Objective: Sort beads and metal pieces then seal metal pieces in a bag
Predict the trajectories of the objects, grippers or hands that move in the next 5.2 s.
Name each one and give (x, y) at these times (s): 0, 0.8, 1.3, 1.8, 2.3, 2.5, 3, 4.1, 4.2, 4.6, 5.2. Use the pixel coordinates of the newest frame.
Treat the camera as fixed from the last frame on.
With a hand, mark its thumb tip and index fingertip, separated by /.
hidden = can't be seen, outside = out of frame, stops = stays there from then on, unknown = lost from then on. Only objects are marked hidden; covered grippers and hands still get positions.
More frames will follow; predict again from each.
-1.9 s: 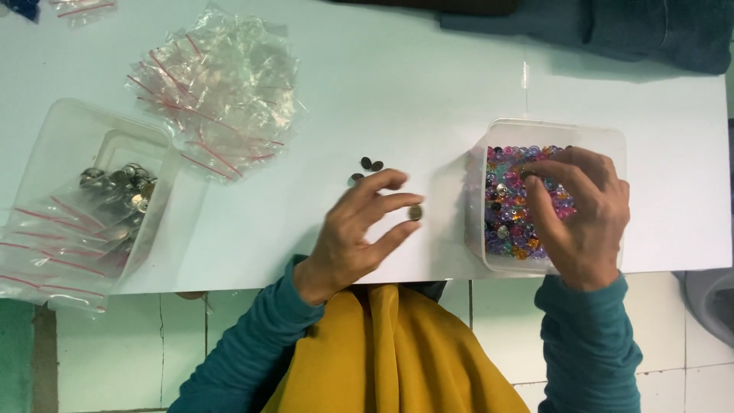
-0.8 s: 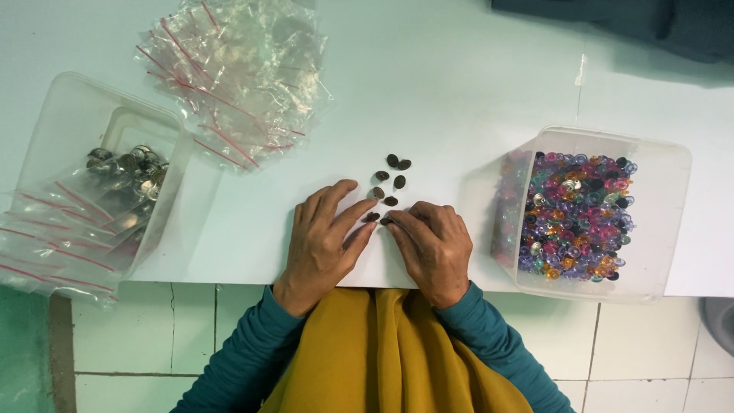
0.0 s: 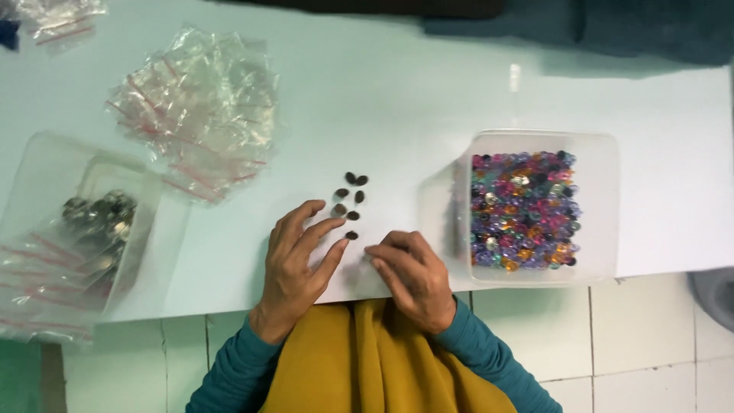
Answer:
dark round metal button: hidden hidden hidden hidden hidden hidden hidden (536, 187) (535, 188) (533, 194) (443, 198)
left hand: (345, 240)/(342, 222) (523, 202)/(546, 190) (521, 196)/(547, 182) (521, 195)/(547, 179) (521, 195)/(546, 181) (521, 195)/(546, 181) (525, 191)/(543, 175) (525, 196)/(535, 174) (526, 195)/(535, 175) (524, 201)/(534, 180) (436, 209)/(444, 183)
right hand: (374, 256)/(367, 247) (556, 207)/(537, 172) (544, 260)/(497, 224) (548, 197)/(535, 183) (531, 199)/(532, 198) (528, 202)/(530, 196) (546, 182)/(552, 177) (515, 196)/(518, 189) (517, 194)/(520, 188) (510, 197)/(515, 188) (533, 196)/(515, 197)

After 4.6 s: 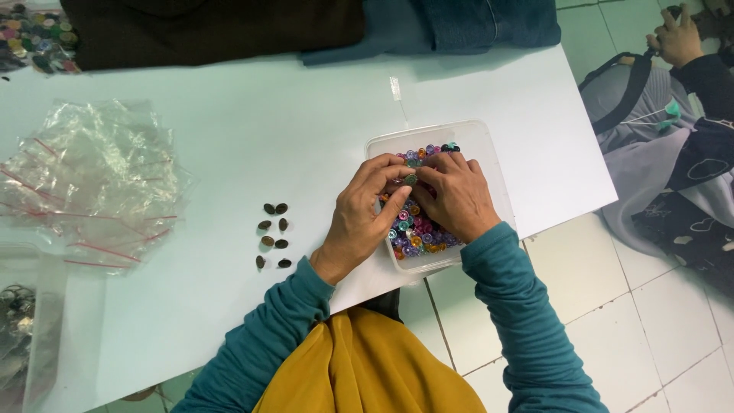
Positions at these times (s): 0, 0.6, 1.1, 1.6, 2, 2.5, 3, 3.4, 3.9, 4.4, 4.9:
small clear zip bag with red seal: hidden hidden hidden hidden hidden hidden (164, 195) (193, 165) (211, 182) (223, 197) (191, 178)
dark round metal button: (409, 179) (329, 198) (249, 188) (248, 193) (246, 194) stops
dark round metal button: hidden (412, 186) (279, 210) (270, 193) stops
left hand: (407, 186)/(411, 167) (327, 212)/(329, 188) (249, 196)/(244, 181) (249, 199)/(247, 187) (213, 211)/(216, 190) (145, 293)/(147, 272) (115, 217)/(141, 193) (198, 166)/(190, 169) (214, 176)/(208, 180) (252, 206)/(235, 163) (226, 189)/(192, 149)
right hand: (416, 188)/(417, 179) (416, 181)/(406, 186) (286, 206)/(279, 205) (276, 190)/(274, 188) (237, 189)/(229, 183) (134, 209)/(138, 204) (213, 192)/(216, 193) (267, 163)/(268, 150) (193, 207)/(202, 189) (227, 206)/(230, 210) (262, 172)/(267, 169)

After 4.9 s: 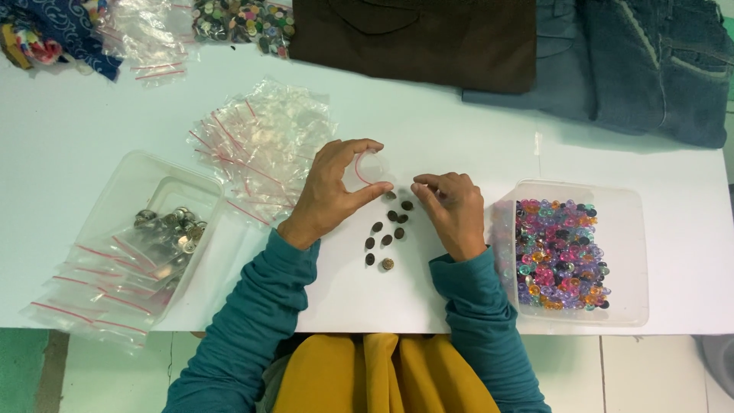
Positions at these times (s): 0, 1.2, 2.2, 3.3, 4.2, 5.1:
small clear zip bag with red seal: (367, 170) (383, 191) (372, 171) (387, 194) (366, 170) (389, 198)
left hand: (390, 188)/(379, 146) (407, 210)/(400, 167) (392, 190)/(382, 146) (407, 215)/(403, 169) (390, 191)/(379, 144) (413, 220)/(410, 174)
right hand: (417, 183)/(418, 181) (404, 193)/(406, 178) (396, 219)/(391, 206) (412, 193)/(410, 181) (391, 238)/(384, 231) (411, 201)/(412, 184)

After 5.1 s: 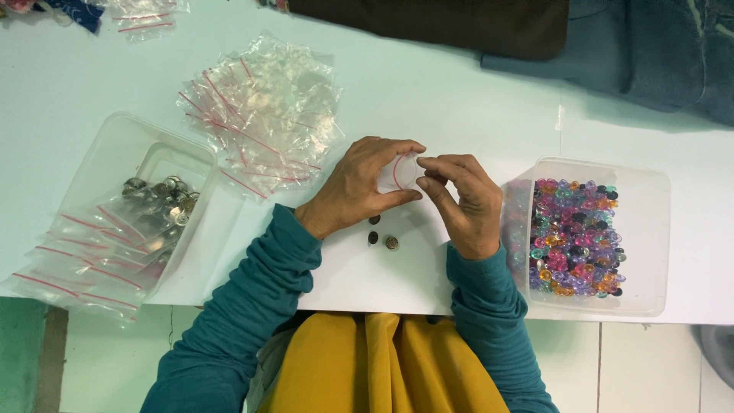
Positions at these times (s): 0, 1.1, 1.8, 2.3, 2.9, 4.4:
small clear zip bag with red seal: (398, 173) (376, 147) (396, 169) (363, 134) (369, 140) (369, 144)
dark round metal button: (374, 219) hidden (424, 173) (400, 145) (400, 145) hidden
left hand: (422, 198)/(422, 147) (402, 170)/(396, 116) (421, 193)/(417, 140) (392, 156)/(378, 102) (396, 161)/(387, 112) (402, 162)/(390, 108)
right hand: (421, 177)/(424, 158) (392, 190)/(387, 178) (420, 175)/(421, 156) (407, 190)/(403, 181) (390, 219)/(380, 212) (391, 130)/(383, 115)

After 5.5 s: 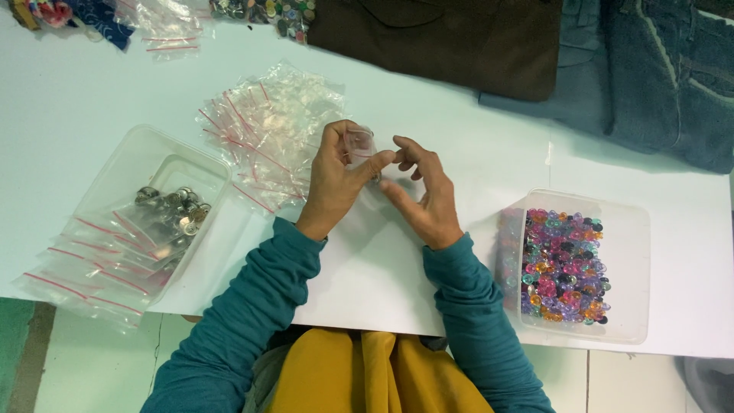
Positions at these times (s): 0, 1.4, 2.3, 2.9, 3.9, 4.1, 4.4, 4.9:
small clear zip bag with red seal: (361, 149) (412, 160) (412, 155) (410, 151) (406, 147) (407, 147) (408, 146) (394, 138)
left hand: (390, 156)/(359, 129) (409, 180)/(401, 169) (412, 186)/(407, 174) (411, 177)/(404, 178) (406, 171)/(403, 165) (404, 167)/(402, 162) (404, 165)/(401, 162) (392, 156)/(391, 149)
right hand: (381, 183)/(400, 138) (404, 168)/(407, 157) (414, 162)/(428, 133) (410, 160)/(408, 168) (420, 154)/(414, 158) (402, 166)/(404, 159) (412, 160)/(411, 151) (425, 154)/(422, 153)

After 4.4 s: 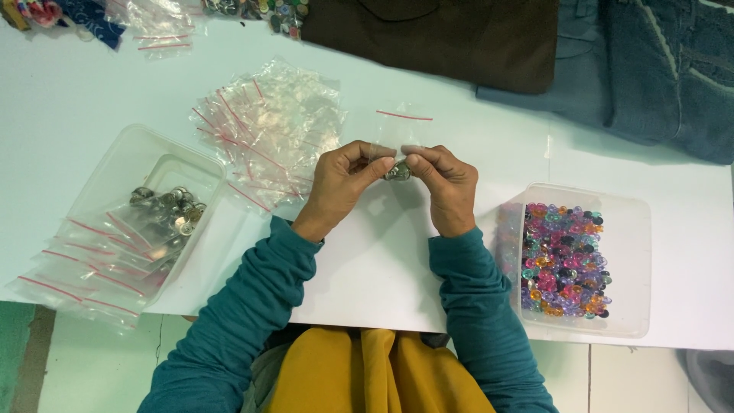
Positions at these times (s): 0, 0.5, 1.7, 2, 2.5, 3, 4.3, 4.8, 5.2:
small clear zip bag with red seal: (403, 141) (388, 133) (409, 155) (403, 158) (397, 161) (392, 169) (357, 171) (277, 221) (172, 225)
left hand: (398, 160)/(396, 157) (386, 151)/(385, 144) (402, 168)/(401, 160) (401, 168)/(398, 165) (397, 164)/(392, 160) (403, 172)/(399, 165) (376, 162)/(373, 156) (172, 274)/(158, 259) (74, 302)/(67, 289)
right hand: (406, 155)/(406, 146) (420, 149)/(417, 148) (406, 162)/(410, 155) (404, 165)/(407, 157) (401, 166)/(403, 157) (410, 162)/(410, 157) (384, 166)/(387, 160) (310, 204)/(307, 202) (203, 207)/(203, 200)

